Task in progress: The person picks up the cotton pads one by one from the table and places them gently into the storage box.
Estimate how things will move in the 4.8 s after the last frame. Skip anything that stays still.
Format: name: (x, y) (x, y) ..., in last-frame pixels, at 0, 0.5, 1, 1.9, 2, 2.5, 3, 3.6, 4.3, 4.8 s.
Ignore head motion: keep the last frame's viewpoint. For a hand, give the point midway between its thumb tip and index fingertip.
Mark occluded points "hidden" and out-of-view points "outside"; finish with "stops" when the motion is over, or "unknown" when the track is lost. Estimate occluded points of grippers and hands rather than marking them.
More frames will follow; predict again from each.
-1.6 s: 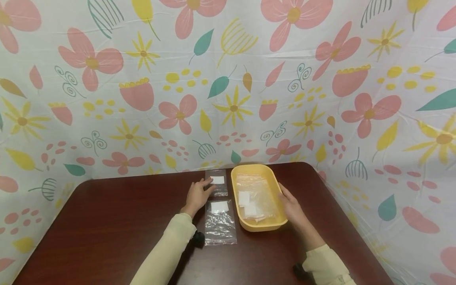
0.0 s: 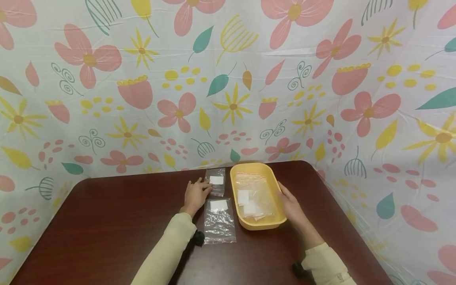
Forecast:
small clear plastic bag with white cotton pad: (215, 182) (214, 181) (212, 174) (209, 157) (209, 154) (210, 152) (224, 157) (249, 164) (255, 180) (256, 190)
left hand: (220, 186) (219, 185) (216, 176) (212, 154) (212, 151) (212, 149) (227, 153) (252, 159) (259, 175) (261, 193)

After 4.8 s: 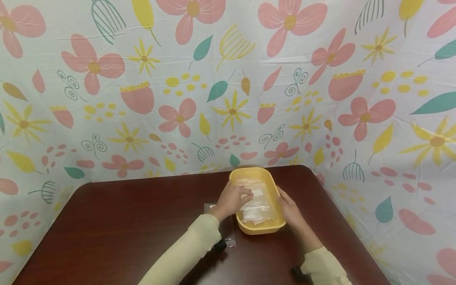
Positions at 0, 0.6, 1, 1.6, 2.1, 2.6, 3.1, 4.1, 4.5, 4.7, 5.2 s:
larger clear plastic bag with white cotton pad: (226, 229) (226, 229) (226, 229) (226, 229) (226, 229) (226, 229) (226, 229) (217, 224) (216, 225) (216, 224) (214, 217)
left hand: (260, 197) (259, 196) (240, 192) (213, 206) (218, 214) (218, 216) (218, 220) (218, 222) (217, 222) (217, 221) (216, 209)

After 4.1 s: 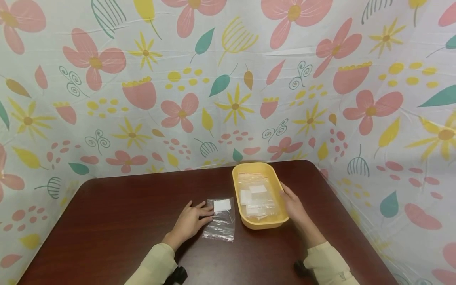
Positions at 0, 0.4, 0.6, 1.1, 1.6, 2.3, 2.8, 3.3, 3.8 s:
larger clear plastic bag with white cotton pad: (220, 219) (219, 220) (219, 220) (217, 213) (210, 194) (201, 190) (218, 187) (245, 179) (253, 180)
left hand: (221, 217) (220, 217) (220, 216) (219, 204) (211, 182) (204, 174) (222, 170) (249, 164) (257, 164)

